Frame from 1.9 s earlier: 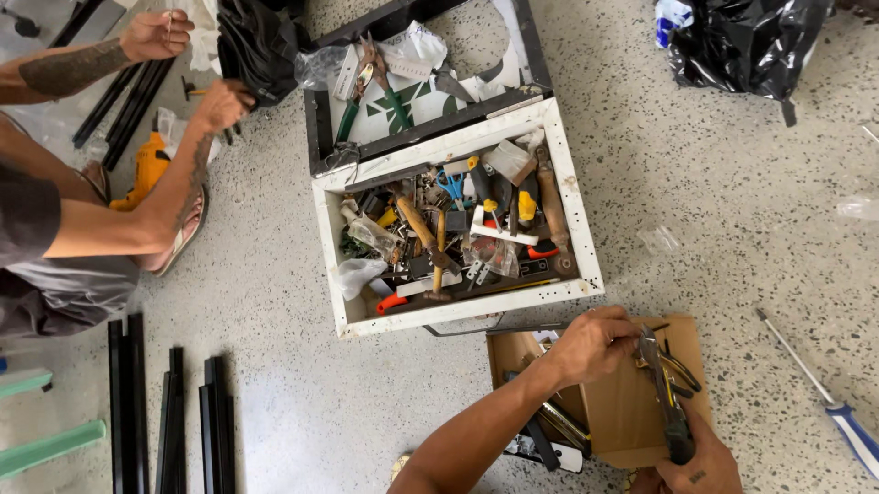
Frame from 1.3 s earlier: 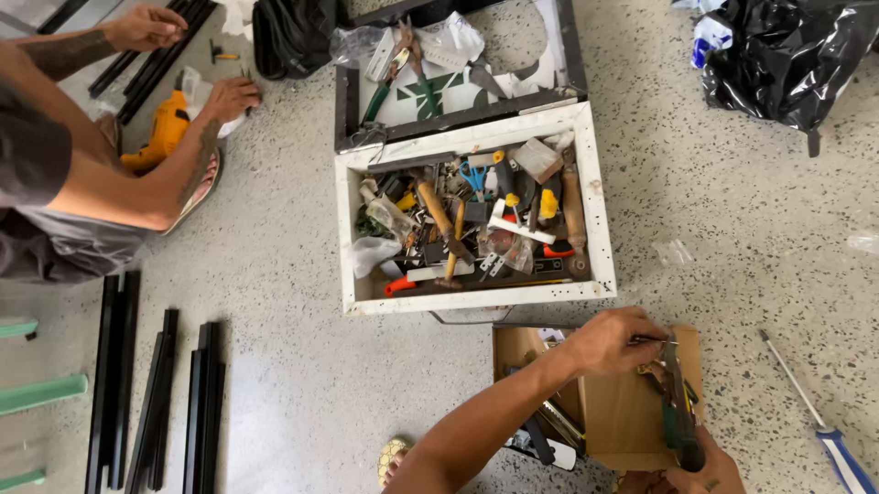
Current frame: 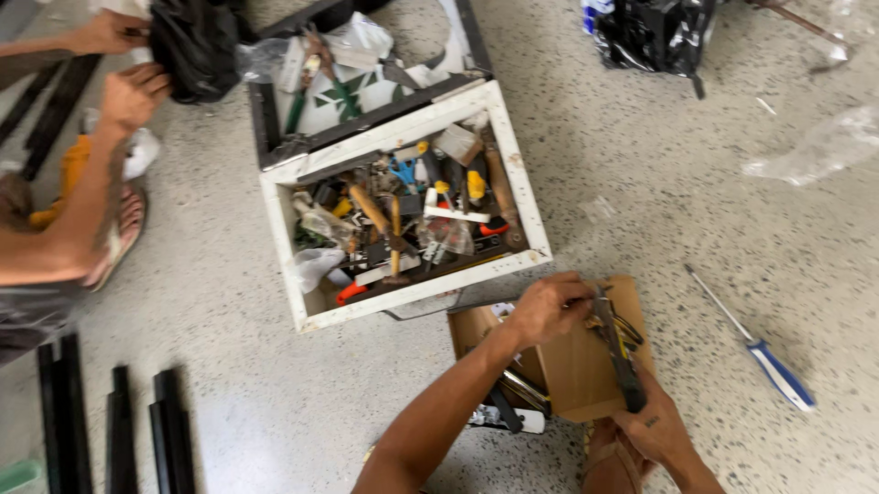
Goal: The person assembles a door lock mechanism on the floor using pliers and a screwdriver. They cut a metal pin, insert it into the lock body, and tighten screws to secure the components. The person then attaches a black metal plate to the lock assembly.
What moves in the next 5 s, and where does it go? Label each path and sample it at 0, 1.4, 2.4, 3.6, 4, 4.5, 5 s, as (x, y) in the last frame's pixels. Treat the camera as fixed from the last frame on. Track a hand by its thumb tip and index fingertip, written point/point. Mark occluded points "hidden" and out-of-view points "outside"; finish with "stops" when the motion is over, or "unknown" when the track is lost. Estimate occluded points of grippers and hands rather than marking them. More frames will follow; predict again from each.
green-handled tin snips: (619, 354) (636, 317) (613, 341) (590, 315) (585, 339) (582, 371) (665, 367)
lock cylinder with pin and keys: (582, 298) (568, 292) (571, 292) (561, 294) (560, 290) (562, 298) (471, 330)
left hand: (586, 306)/(591, 297) (576, 291)/(575, 291) (576, 298)/(579, 287) (577, 294)/(582, 282) (576, 288)/(573, 286) (567, 296)/(567, 289) (475, 336)/(469, 335)
right hand: (615, 407)/(634, 354) (603, 392)/(627, 343) (606, 384)/(626, 336) (607, 386)/(610, 342) (610, 389)/(613, 333) (660, 422)/(642, 379) (674, 383)/(699, 347)

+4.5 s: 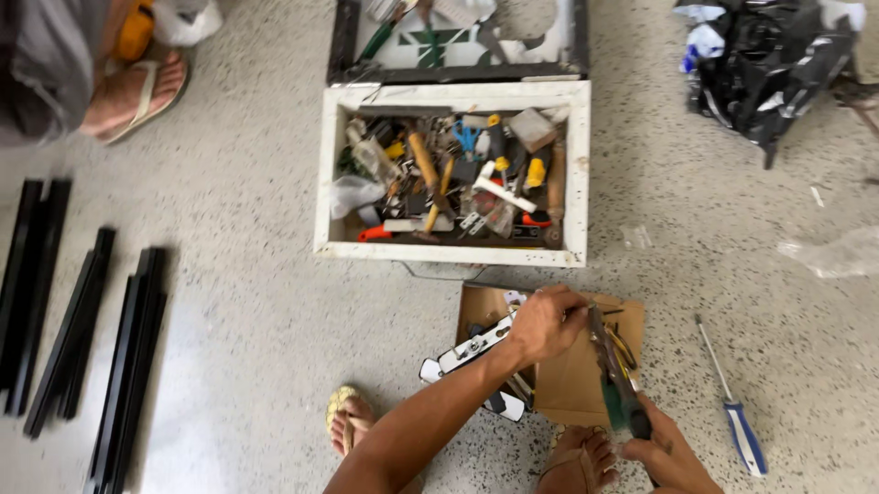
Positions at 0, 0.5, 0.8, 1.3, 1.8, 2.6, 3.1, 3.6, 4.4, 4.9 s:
green-handled tin snips: (614, 377) (663, 404) (639, 400) (606, 385) stops
lock cylinder with pin and keys: (577, 312) (478, 312) (414, 322) (467, 327) (469, 327) (418, 356) (426, 336) (426, 309) (424, 304) (424, 298)
rusty orange-and-black pliers: (619, 349) (619, 349) (619, 349) (612, 338) (590, 354) (506, 204) (500, 192) (593, 138) (541, 151) (547, 151)
white plastic pull handle: (504, 193) (504, 193) (504, 193) (504, 193) (504, 193) (485, 179) (475, 177) (463, 174) stops
left hand: (583, 312)/(585, 305) (482, 319)/(473, 317) (421, 324)/(421, 321) (463, 333)/(468, 333) (462, 337)/(474, 339) (413, 359)/(420, 359) (422, 341)/(428, 339) (422, 316)/(435, 319) (417, 310)/(430, 312) (420, 303)/(435, 306)
right hand: (625, 454)/(623, 410) (638, 426)/(672, 401) (633, 429)/(668, 404) (618, 366)/(630, 347) (592, 370)/(599, 376) (490, 196)/(493, 201) (501, 207)/(501, 190) (574, 166)/(581, 159) (548, 179)/(554, 155) (538, 185)/(552, 162)

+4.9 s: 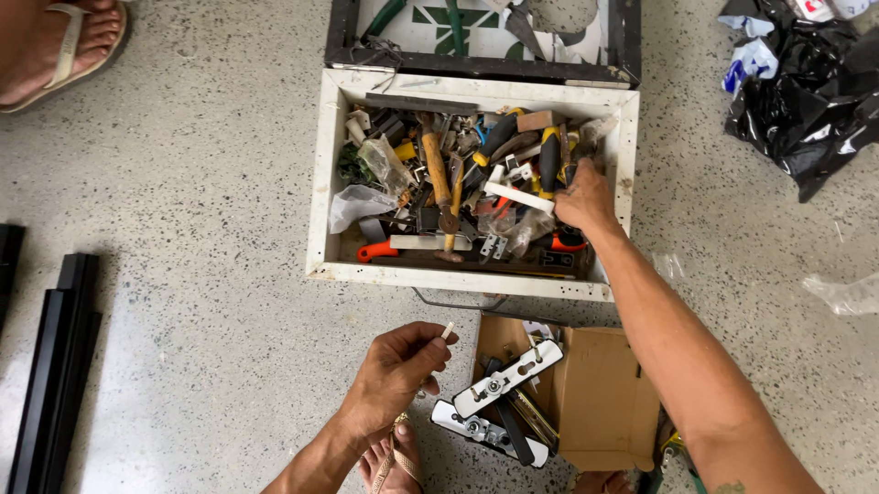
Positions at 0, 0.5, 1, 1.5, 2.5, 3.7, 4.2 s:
lock cylinder with pin and keys: (445, 333) (451, 328) (454, 325) (460, 290) (462, 276) (465, 293) (470, 289)
rusty orange-and-black pliers: (573, 162) (585, 157) (594, 157) (611, 217) (584, 333) (566, 368) (546, 346)
yellow-and-grey pliers: hidden hidden (573, 206) (571, 238) (530, 327) (520, 339) (520, 339)
left hand: (443, 342)/(456, 342) (450, 340)/(459, 337) (451, 337)/(462, 333) (460, 301)/(470, 294) (458, 292)/(464, 273) (461, 308)/(466, 289) (469, 305)/(476, 283)
right hand: (556, 196)/(572, 172) (545, 195)/(572, 169) (561, 173)/(574, 167) (582, 272)/(592, 253) (565, 384)/(556, 326) (538, 383)/(563, 367) (522, 362)/(533, 326)

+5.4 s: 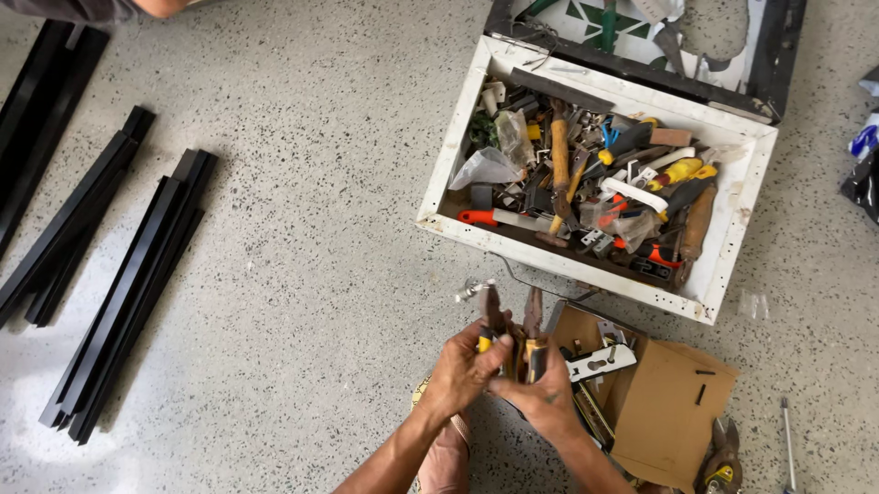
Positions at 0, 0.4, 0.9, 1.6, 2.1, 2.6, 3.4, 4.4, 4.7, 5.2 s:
lock cylinder with pin and keys: (471, 290) (464, 301) (482, 316) (487, 311) (485, 305) (482, 309) (477, 310) (511, 321) stops
rusty orange-and-black pliers: (534, 338) (580, 306) (565, 306) (572, 317) (568, 321) (563, 325) (559, 325) (602, 386) stops
yellow-and-grey pliers: (492, 329) (480, 336) (490, 358) (491, 363) (483, 362) (478, 364) (474, 366) (511, 385) stops
left hand: (509, 344)/(512, 330) (491, 344)/(481, 341) (491, 368)/(486, 355) (484, 395)/(483, 347) (477, 390)/(477, 345) (470, 389)/(473, 346) (469, 387)/(470, 347) (505, 406)/(511, 390) stops
right hand: (497, 376)/(509, 342) (546, 327)/(562, 297) (533, 324)/(550, 298) (532, 330)/(550, 308) (526, 334)/(545, 313) (523, 337)/(541, 315) (518, 337)/(537, 316) (599, 413)/(629, 408) (596, 410)/(616, 396) (591, 415)/(621, 402)

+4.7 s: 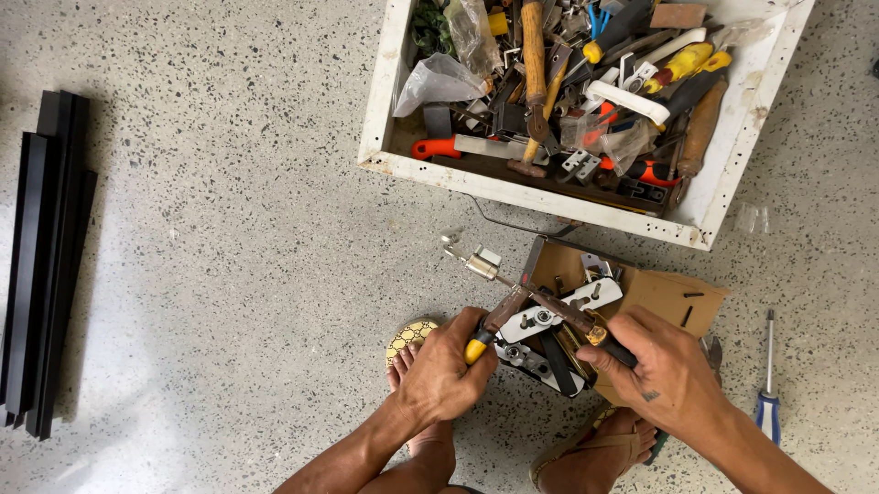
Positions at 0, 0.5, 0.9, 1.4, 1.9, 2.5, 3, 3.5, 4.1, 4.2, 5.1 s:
lock cylinder with pin and keys: (482, 265) (482, 264) (479, 267) (483, 283) (476, 304) (467, 286) (475, 244) (472, 260) (468, 235) (474, 240) (523, 282)
rusty orange-and-black pliers: (585, 327) (581, 324) (576, 324) (582, 341) (577, 353) (568, 333) (558, 297) (564, 316) (553, 297) (560, 305) (604, 272)
yellow-and-grey pliers: (486, 333) (485, 332) (484, 337) (487, 352) (485, 371) (478, 349) (479, 292) (479, 328) (471, 294) (476, 310) (492, 351)
left hand: (486, 355)/(487, 336) (486, 351)/(485, 333) (483, 356)/(487, 335) (479, 380)/(483, 360) (479, 413)/(484, 382) (470, 373)/(474, 356) (469, 305)/(470, 285) (468, 369)/(473, 346) (459, 317)/(460, 300) (473, 352)/(476, 330) (472, 382)/(489, 380)
right hand: (578, 354)/(600, 336) (573, 358)/(604, 340) (569, 348)/(582, 304) (570, 356)/(576, 316) (574, 370)/(575, 334) (565, 348)/(569, 318) (559, 316)/(570, 299) (557, 326)/(574, 316) (546, 306)/(566, 306) (547, 312)/(565, 310) (554, 290)/(554, 273)

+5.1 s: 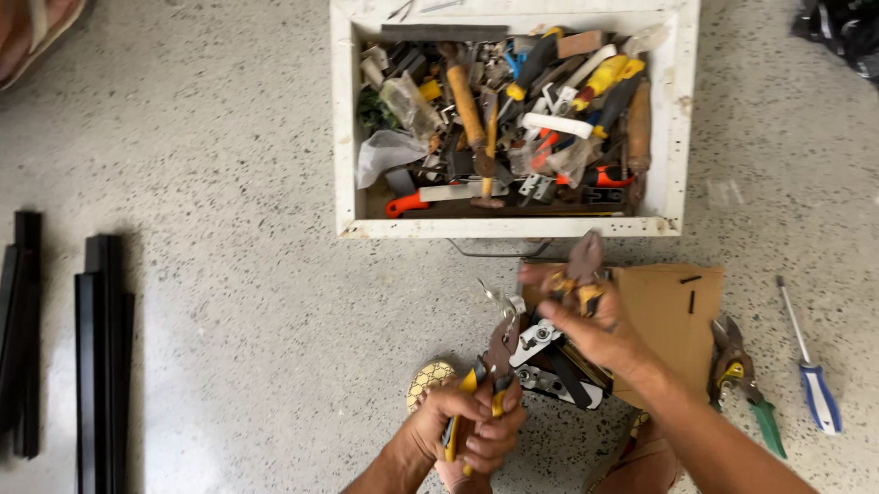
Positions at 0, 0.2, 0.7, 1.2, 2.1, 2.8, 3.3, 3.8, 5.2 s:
lock cylinder with pin and keys: (508, 305) (528, 324) (578, 294) (568, 312) (561, 356) (627, 414) (640, 423) (661, 391) (571, 377)
rusty orange-and-black pliers: (580, 279) (566, 297) (633, 254) (634, 294) (679, 313) stops
yellow-and-grey pliers: (490, 377) (496, 381) (436, 311) (426, 334) stops
door handle plate with black lever: (552, 386) (552, 386) (552, 386) (552, 386) (552, 386) (541, 391) (542, 394) (563, 448) (531, 317)
left hand: (480, 412)/(498, 406) (486, 408)/(506, 414) (438, 338)/(422, 307) (567, 324)/(564, 296) (547, 339)/(549, 339) (521, 425)/(530, 406) (537, 402)/(541, 387) (549, 486)/(558, 434) (534, 332)/(526, 292)
right hand: (541, 306)/(538, 290) (532, 330)/(532, 315) (587, 280)/(596, 263) (574, 310)/(589, 288) (585, 379)/(583, 338) (618, 394)/(611, 397) (624, 396)/(619, 402) (652, 369)/(646, 373) (566, 345)/(556, 349)

